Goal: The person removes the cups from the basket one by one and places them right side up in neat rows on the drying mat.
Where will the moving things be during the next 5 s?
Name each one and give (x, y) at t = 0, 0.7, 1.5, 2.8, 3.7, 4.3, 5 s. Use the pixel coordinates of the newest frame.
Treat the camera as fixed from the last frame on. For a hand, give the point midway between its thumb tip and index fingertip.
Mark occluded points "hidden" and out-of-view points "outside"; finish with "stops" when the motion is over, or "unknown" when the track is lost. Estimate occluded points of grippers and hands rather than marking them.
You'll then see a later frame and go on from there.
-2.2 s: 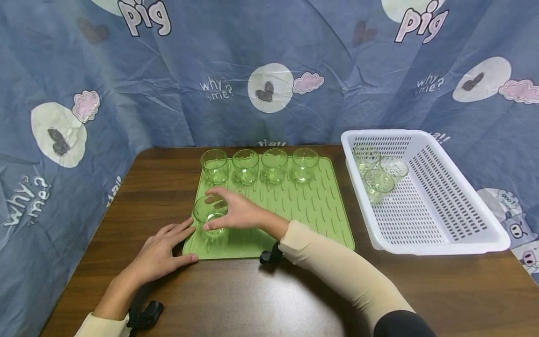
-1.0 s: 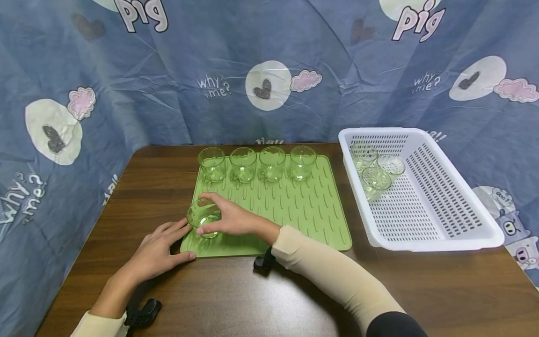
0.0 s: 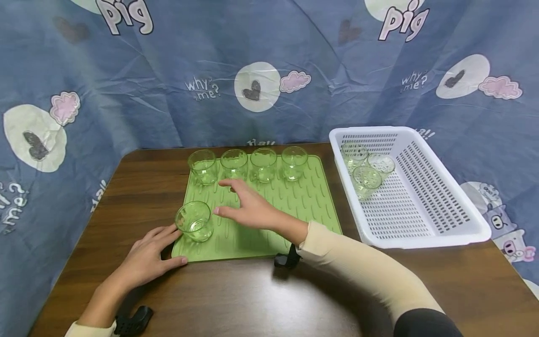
right hand: (209, 195) (230, 187) (325, 151) (379, 150) (367, 163) (365, 166) (370, 164)

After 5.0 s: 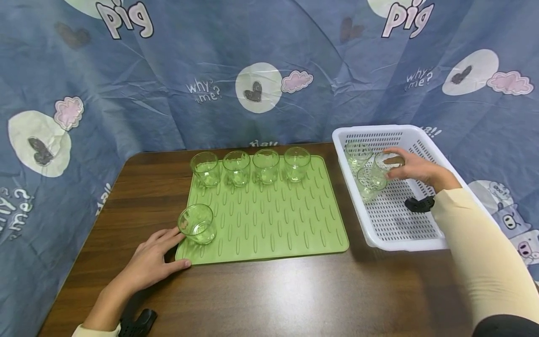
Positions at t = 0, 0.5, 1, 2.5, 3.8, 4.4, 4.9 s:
clear green glass cup: (387, 166) (397, 157) (403, 141) (337, 156) (264, 191) (244, 207) (243, 212)
right hand: (374, 164) (384, 152) (389, 137) (322, 153) (252, 191) (232, 205) (231, 209)

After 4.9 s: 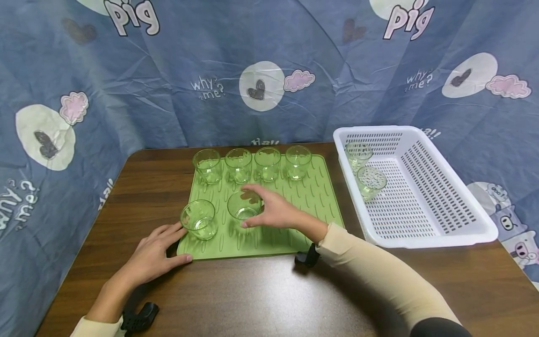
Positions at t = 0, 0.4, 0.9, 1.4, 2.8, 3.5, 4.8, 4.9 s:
clear green glass cup: (245, 209) (240, 214) (239, 216) stops
right hand: (233, 205) (229, 209) (228, 212) (227, 212) (251, 194) (315, 163) (358, 137) (355, 138)

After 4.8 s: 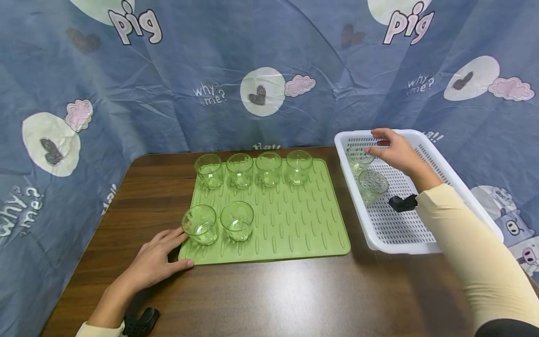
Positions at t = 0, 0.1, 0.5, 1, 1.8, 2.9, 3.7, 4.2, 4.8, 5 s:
clear green glass cup: (360, 159) (360, 159) (360, 159) (360, 159) (359, 160) (374, 151) (373, 144) (355, 149) (329, 164) (317, 174)
right hand: (359, 141) (357, 142) (354, 147) (350, 151) (347, 156) (363, 144) (359, 138) (341, 143) (315, 162) (304, 172)

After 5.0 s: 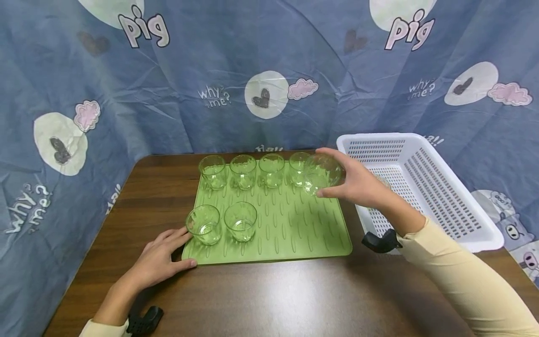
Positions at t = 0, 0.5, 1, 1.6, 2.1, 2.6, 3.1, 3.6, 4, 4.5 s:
clear green glass cup: (321, 175) (298, 201) (285, 214) (280, 220) (277, 221) stops
right hand: (307, 173) (284, 198) (272, 209) (267, 217) (265, 218) (264, 218) (266, 215) (289, 194) (328, 165) (361, 154)

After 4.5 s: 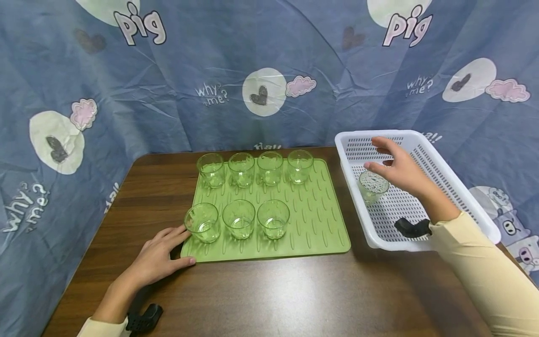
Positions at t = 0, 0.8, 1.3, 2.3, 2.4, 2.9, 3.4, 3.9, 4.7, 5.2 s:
clear green glass cup: (372, 186) (372, 186) (372, 186) (372, 184) (372, 184) (373, 174) (377, 166) (378, 161) (370, 155) (347, 168)
right hand: (359, 151) (362, 174) (359, 183) (359, 185) (359, 184) (360, 170) (365, 160) (363, 156) (353, 151) (329, 164)

